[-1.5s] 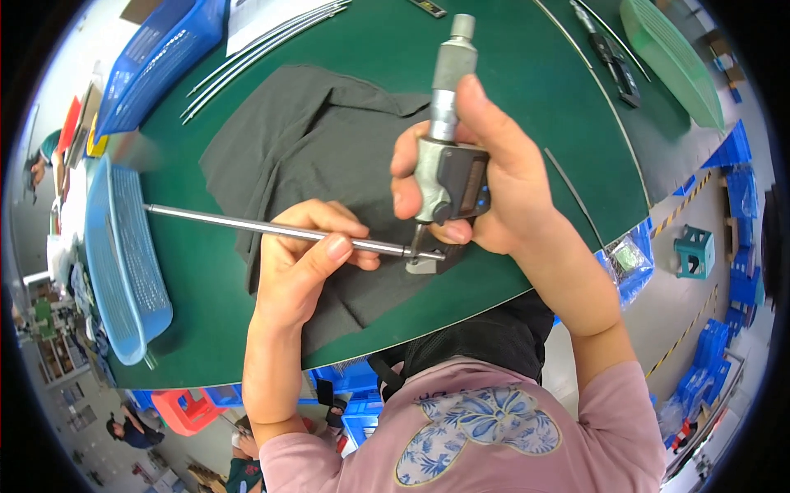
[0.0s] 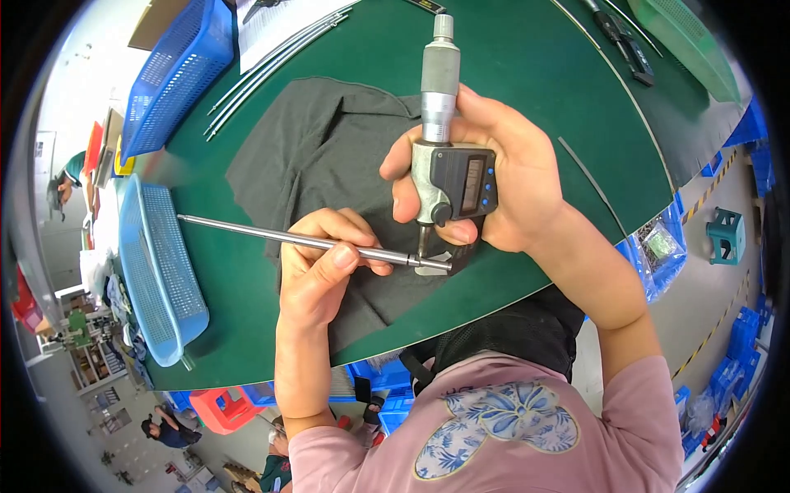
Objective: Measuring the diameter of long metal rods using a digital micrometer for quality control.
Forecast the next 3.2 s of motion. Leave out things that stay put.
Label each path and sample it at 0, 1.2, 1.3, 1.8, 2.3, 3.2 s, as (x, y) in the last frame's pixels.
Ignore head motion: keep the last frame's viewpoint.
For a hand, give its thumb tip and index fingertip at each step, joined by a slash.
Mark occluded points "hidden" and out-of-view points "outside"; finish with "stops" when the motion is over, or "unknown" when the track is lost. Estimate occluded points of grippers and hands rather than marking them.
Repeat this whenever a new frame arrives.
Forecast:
digital micrometer: (442, 154) (455, 156) (464, 151) (456, 158) (442, 149) (452, 134)
long steel rod: (311, 242) (148, 100) (151, 94) hidden hidden hidden
long steel rod: (272, 68) (272, 68) (272, 68) (272, 68) (273, 77) (262, 215)
left hand: (349, 253)/(365, 238) (164, 83)/(169, 85) (159, 82)/(164, 86) (168, 77)/(166, 82) (261, 99)/(260, 91) (326, 188)/(334, 178)
right hand: (462, 85)/(401, 167) (481, 93)/(420, 149) (487, 93)/(426, 147) (478, 109)/(418, 163) (459, 110)/(402, 146) (419, 156)/(415, 137)

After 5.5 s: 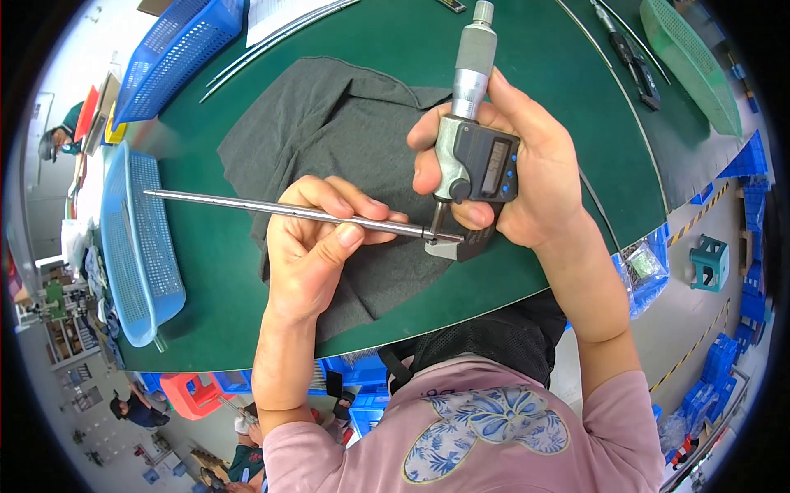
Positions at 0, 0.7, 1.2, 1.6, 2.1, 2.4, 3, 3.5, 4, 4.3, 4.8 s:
digital micrometer: (469, 138) (467, 137) (470, 139) (470, 138) (465, 141) (464, 140) (463, 141) (463, 145) (474, 140) (483, 104) (513, 89)
long steel rod: hidden (303, 211) (309, 212) (314, 212) (320, 213) (313, 211) (325, 213) (321, 219) (271, 220) (341, 202) (397, 289)
right hand: (501, 68)/(423, 137) (499, 62)/(420, 138) (504, 63)/(422, 140) (509, 62)/(417, 137) (497, 68)/(420, 150) (492, 73)/(413, 142) (485, 70)/(420, 147) (490, 72)/(420, 154) (504, 72)/(425, 138) (460, 99)/(445, 78) (471, 99)/(464, 68)

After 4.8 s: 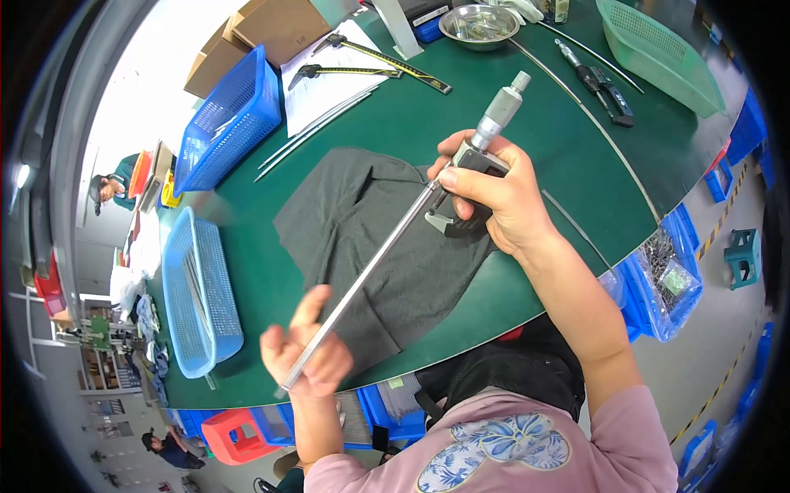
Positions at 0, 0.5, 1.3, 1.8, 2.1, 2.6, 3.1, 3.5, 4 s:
digital micrometer: (479, 158) (454, 195) (457, 192) (456, 195) stops
long steel rod: (364, 279) (337, 238) (339, 257) stops
left hand: (266, 332)/(321, 291) (335, 233)/(352, 227) (366, 257)/(370, 254) unknown
right hand: (446, 174)/(442, 149) (421, 226)/(415, 193) (476, 137)/(425, 194) (473, 137)/(423, 196) (473, 140)/(423, 198) (464, 137)/(425, 202) (470, 137)/(420, 198) (461, 140)/(423, 200) (467, 143)/(416, 202)

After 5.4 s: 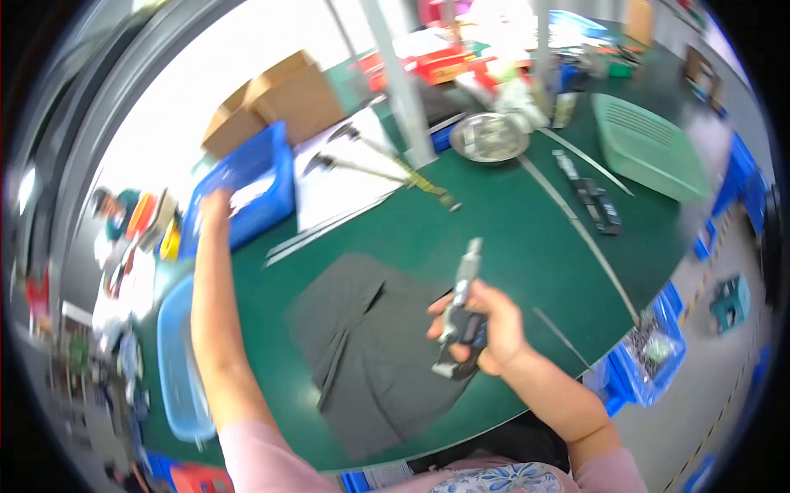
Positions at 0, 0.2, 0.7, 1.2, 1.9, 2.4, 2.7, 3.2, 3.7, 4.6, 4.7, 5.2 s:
digital micrometer: (460, 314) (465, 314) (464, 307) (452, 303) (447, 319) (472, 309) (475, 306) (475, 306) (501, 278) (488, 271) (499, 267) (471, 302)
long steel rod: (323, 232) (323, 232) (323, 232) (338, 229) (309, 365) (341, 360) (356, 358) (372, 349) (351, 322) (349, 296) (356, 296) (345, 344)
left hand: (234, 193)/(228, 202) (242, 187)/(243, 195) (307, 231)/(307, 227) (305, 242)/(306, 237) (305, 329)/(310, 318) (360, 343)/(362, 337) (379, 348)/(379, 344) (398, 348)/(395, 345) (427, 318)/(416, 315) (436, 293)/(424, 289) (442, 294)/(430, 292) (398, 336)/(396, 331)
right hand: (480, 277)/(436, 310) (483, 280)/(445, 305) (478, 277)/(437, 303) (456, 281)/(429, 298) (420, 343)/(419, 322) (478, 289)/(446, 306) (502, 259)/(447, 305) (492, 262)/(446, 309) (505, 237)/(477, 259) (480, 236)/(469, 254) (478, 234)/(461, 245) (492, 258)/(443, 296)

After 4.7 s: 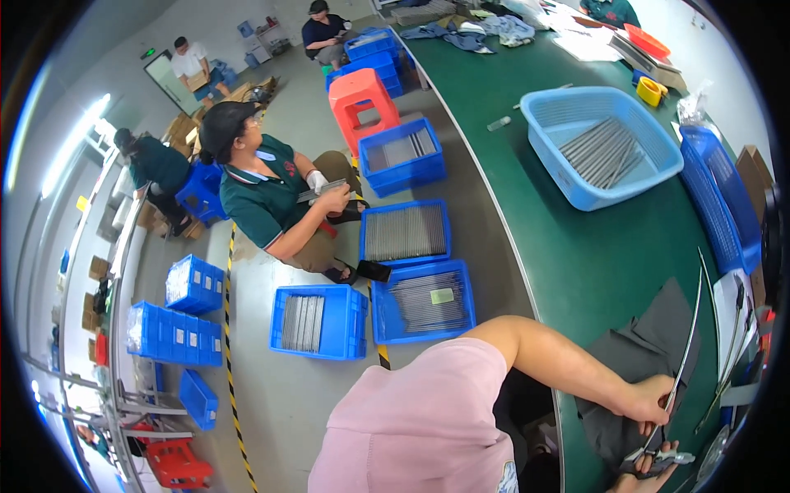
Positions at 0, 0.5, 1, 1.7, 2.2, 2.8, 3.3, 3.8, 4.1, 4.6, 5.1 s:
long steel rod: (686, 355) (664, 354) (662, 366) (663, 370) (663, 371) (663, 372) (663, 375) stops
left hand: (661, 420)/(664, 410) (661, 399)/(659, 393) (657, 404)/(656, 399) (658, 408)/(658, 399) (658, 407)/(659, 398) (656, 408)/(659, 398) (656, 407)/(658, 398) (656, 406)/(658, 397) (655, 401)/(657, 393) stops
right hand: (683, 444)/(679, 429) (675, 462)/(671, 430) (676, 467)/(671, 437) (676, 469)/(671, 437) (675, 467)/(670, 436) (677, 467)/(669, 438) (679, 467)/(670, 434) (680, 467)/(669, 435) (682, 462)/(668, 435) (678, 461)/(669, 433) (684, 458)/(668, 435)

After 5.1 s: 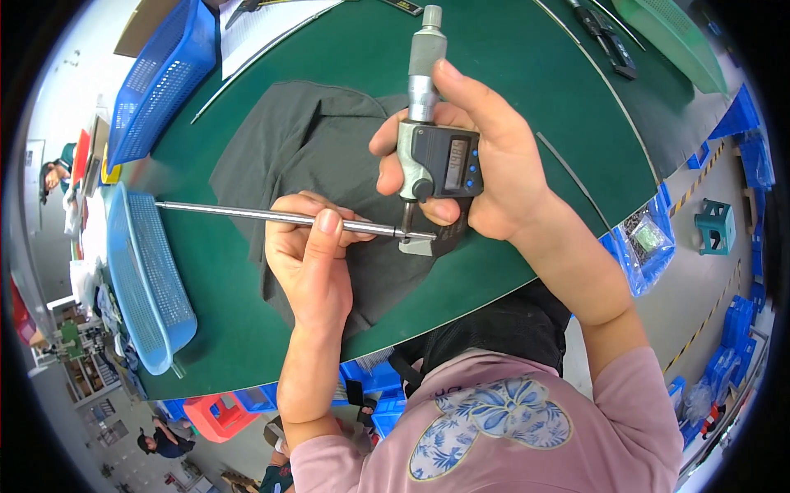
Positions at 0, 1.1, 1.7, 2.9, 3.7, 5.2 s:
digital micrometer: (428, 138) (427, 138) (427, 138) (424, 139) (444, 102) (439, 131)
long steel rod: (293, 218) (294, 221) (295, 222) (300, 222) (330, 275) (285, 213)
left hand: (328, 212)/(323, 207) (324, 217)/(322, 213) (323, 218)/(317, 211) (321, 223)/(313, 213) (262, 376)/(319, 299) (306, 203)/(312, 205)
right hand: (445, 62)/(391, 144) (448, 66)/(379, 144) (446, 64)/(380, 142) (444, 68)/(378, 148) (419, 113)/(407, 90) (468, 65)/(394, 132)

